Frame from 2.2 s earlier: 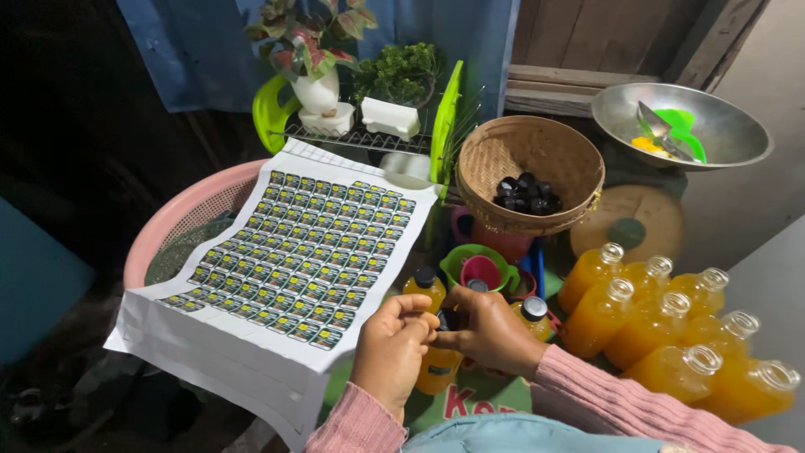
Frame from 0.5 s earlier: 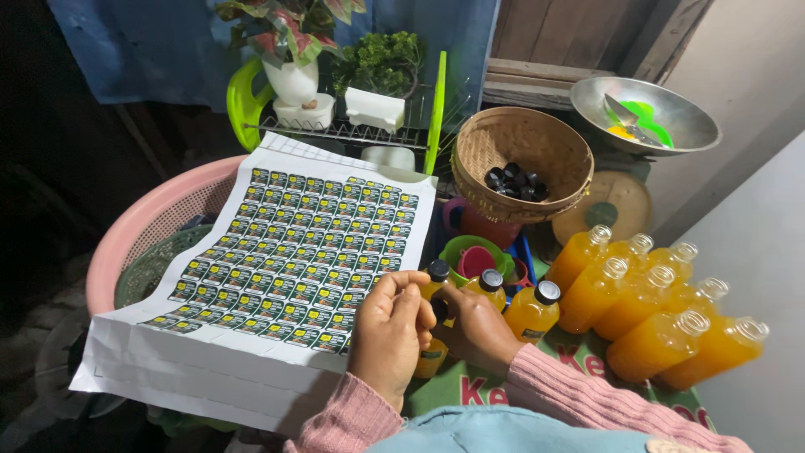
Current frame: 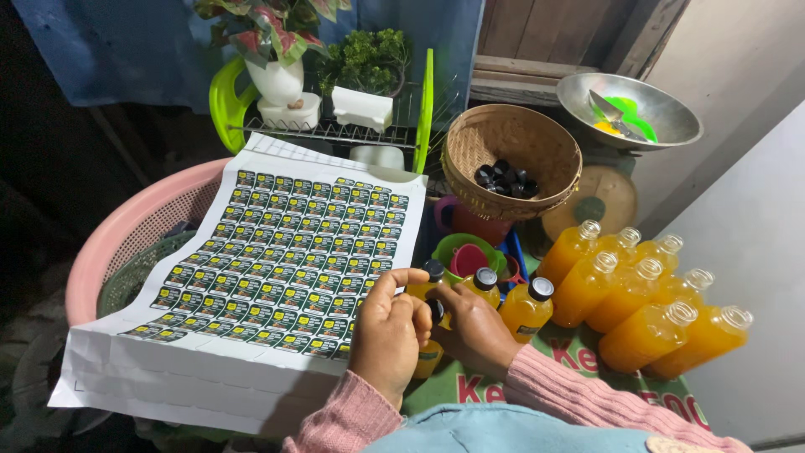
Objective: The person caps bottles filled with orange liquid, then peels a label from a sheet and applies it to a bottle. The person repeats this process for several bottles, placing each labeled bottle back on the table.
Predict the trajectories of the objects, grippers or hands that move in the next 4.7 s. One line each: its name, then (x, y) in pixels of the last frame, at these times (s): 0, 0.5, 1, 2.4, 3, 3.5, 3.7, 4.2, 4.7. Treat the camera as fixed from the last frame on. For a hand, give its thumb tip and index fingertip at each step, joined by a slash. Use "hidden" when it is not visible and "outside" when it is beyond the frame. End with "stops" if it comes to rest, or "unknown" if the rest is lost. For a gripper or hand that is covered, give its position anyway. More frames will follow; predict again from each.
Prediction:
unlabeled bottle of orange liquid: (644, 338) (644, 338) (644, 338) (644, 338) (644, 338) (646, 339) (649, 339) (649, 340) (737, 282)
left hand: (409, 302)/(428, 284) (416, 285)/(434, 291) (412, 325)/(430, 286) (483, 303)/(498, 294) (601, 312)/(602, 300) (638, 319)/(636, 305) (640, 315)/(640, 301) (624, 315)/(621, 303) (736, 344)/(652, 238)
right hand: (431, 332)/(431, 294) (449, 289)/(463, 295) (412, 324)/(399, 338) (526, 317)/(521, 311) (649, 323)/(663, 301) (635, 325)/(644, 301) (638, 328)/(646, 307) (641, 330)/(644, 310) (710, 241)/(705, 232)

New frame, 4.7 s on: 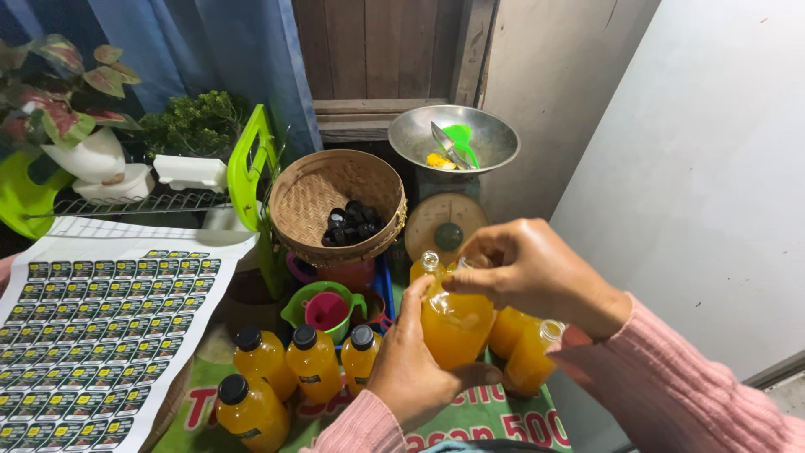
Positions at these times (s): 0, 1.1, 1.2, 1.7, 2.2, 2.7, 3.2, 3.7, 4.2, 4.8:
unlabeled bottle of orange liquid: (455, 323) (381, 316) (373, 312) (316, 284) (273, 261) (260, 254) (264, 246) (269, 247) (259, 234) (236, 252)
black bottle cap: hidden hidden hidden hidden hidden hidden hidden hidden (314, 155) (358, 222)
left hand: (493, 379)/(428, 275) (412, 337)/(404, 269) (406, 336)/(391, 262) (362, 307)/(340, 253) (323, 286)/(303, 242) (313, 280)/(293, 236) (312, 270)/(296, 233) (316, 272)/(301, 235) (318, 268)/(320, 220) (304, 285)/(326, 243)
right hand: (447, 279)/(461, 265) (470, 172)/(436, 224) (457, 175)/(429, 220) (383, 218)/(376, 217) (376, 207)/(378, 208) (326, 241)/(336, 238) (334, 246)/(339, 243) (332, 244)/(333, 240) (330, 142)/(311, 143) (344, 177)/(324, 197)

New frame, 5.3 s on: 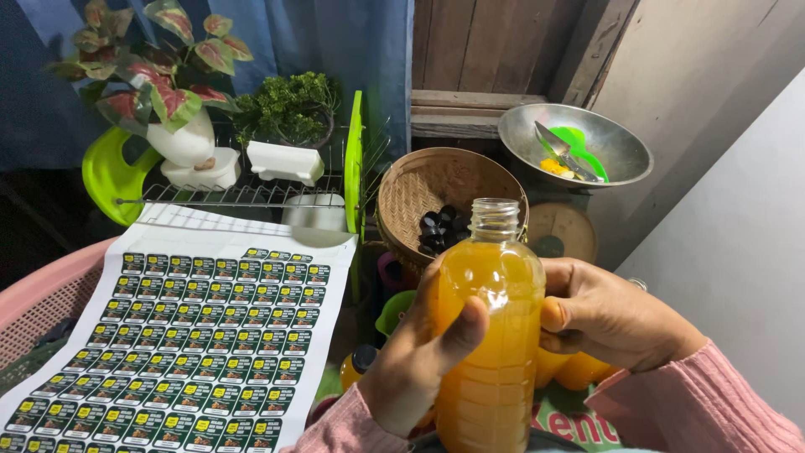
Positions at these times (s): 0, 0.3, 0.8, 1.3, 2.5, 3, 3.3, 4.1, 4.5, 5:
unlabeled bottle of orange liquid: (489, 330) (488, 327) (498, 329) stops
black bottle cap: (559, 306) (554, 330) (544, 249) (539, 182) (524, 206) (518, 204) (519, 199) (517, 211) (520, 208) (516, 204)
left hand: (473, 303)/(490, 255) (447, 292)/(483, 252) (473, 300)/(498, 267) (520, 334)/(508, 267) stops
right hand: (554, 302)/(499, 295) (556, 295)/(515, 303) (561, 224)/(539, 227) (563, 170)/(525, 155) (540, 212)/(519, 186) (560, 198)/(511, 180) (564, 197)/(515, 178) (552, 204)/(524, 187) (557, 205)/(530, 194) (551, 208)/(525, 180)

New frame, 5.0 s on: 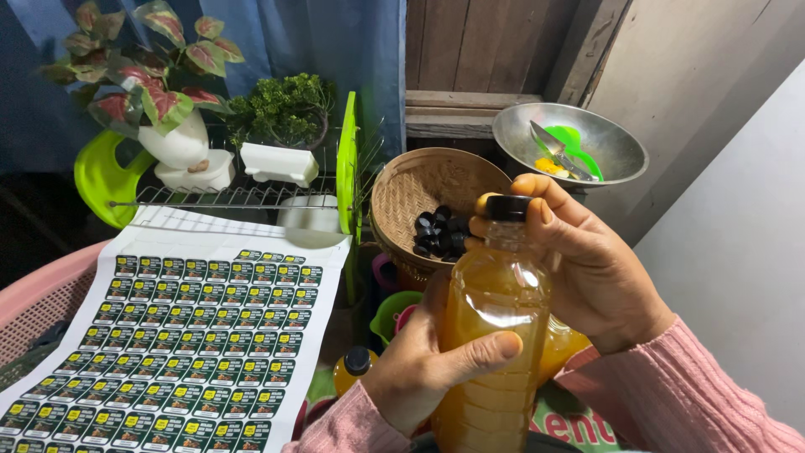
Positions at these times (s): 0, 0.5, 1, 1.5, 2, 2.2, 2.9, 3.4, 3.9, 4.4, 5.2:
left hand: (510, 340)/(501, 269) (513, 346)/(501, 273) (529, 363)/(516, 275) (524, 359)/(511, 276) (523, 362)/(510, 277) (520, 363)/(505, 277) (519, 367)/(504, 274) (521, 362)/(507, 278) (519, 360)/(502, 274) (520, 363)/(504, 275) (522, 351)/(510, 281)
right hand: (544, 211)/(518, 183) (553, 205)/(523, 182) (555, 199)/(526, 180) (550, 203)/(513, 181) (554, 206)/(512, 185) (550, 211)/(511, 189) (533, 226)/(512, 208) (546, 212)/(512, 195) (544, 212)/(510, 189) (535, 219)/(504, 204) (548, 206)/(505, 190)

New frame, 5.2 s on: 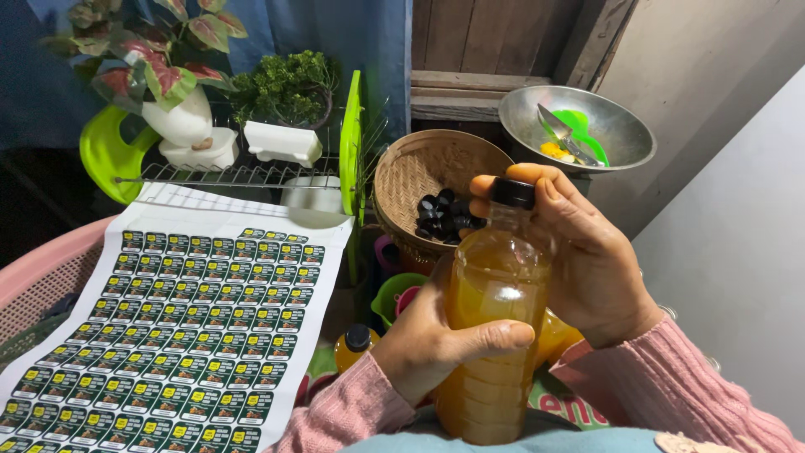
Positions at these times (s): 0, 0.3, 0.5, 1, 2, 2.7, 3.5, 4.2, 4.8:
unlabeled bottle of orange liquid: (494, 318) (491, 320) (491, 319) (492, 318) (475, 292) (473, 322) (561, 390) (537, 408) (534, 408)
black bottle cap: (512, 194) (507, 195) (507, 196) (502, 193) (495, 184) (494, 235) (585, 337) (558, 377) (556, 378)
left hand: (521, 331)/(512, 263) (521, 329)/(509, 253) (521, 331)/(512, 259) (521, 327)/(511, 261) (498, 302)/(476, 246) (499, 344)/(482, 280) (583, 432)/(555, 348) (547, 417)/(527, 360) (543, 420)/(522, 367)
right hand: (554, 186)/(511, 170) (540, 202)/(514, 175) (537, 200)/(516, 178) (522, 189)/(513, 174) (500, 198)/(491, 170) (494, 245)/(485, 222) (556, 364)/(556, 329) (545, 404)/(543, 365) (541, 406)/(541, 365)

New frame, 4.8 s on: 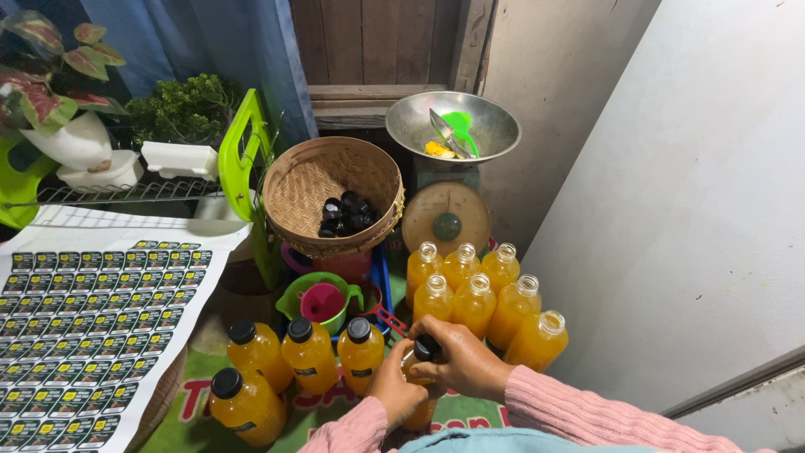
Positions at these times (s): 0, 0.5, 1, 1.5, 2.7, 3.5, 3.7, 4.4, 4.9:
left hand: (436, 392)/(420, 346) (442, 390)/(414, 341) (449, 387)/(419, 340) (449, 386)/(422, 338) stops
right hand: (413, 374)/(414, 338) (417, 373)/(419, 336) (432, 352)/(427, 328) (446, 347)/(422, 332) (426, 352)/(433, 325) (452, 340)/(422, 330) (452, 340)/(420, 332) (450, 344)/(420, 333) (442, 347)/(419, 328)

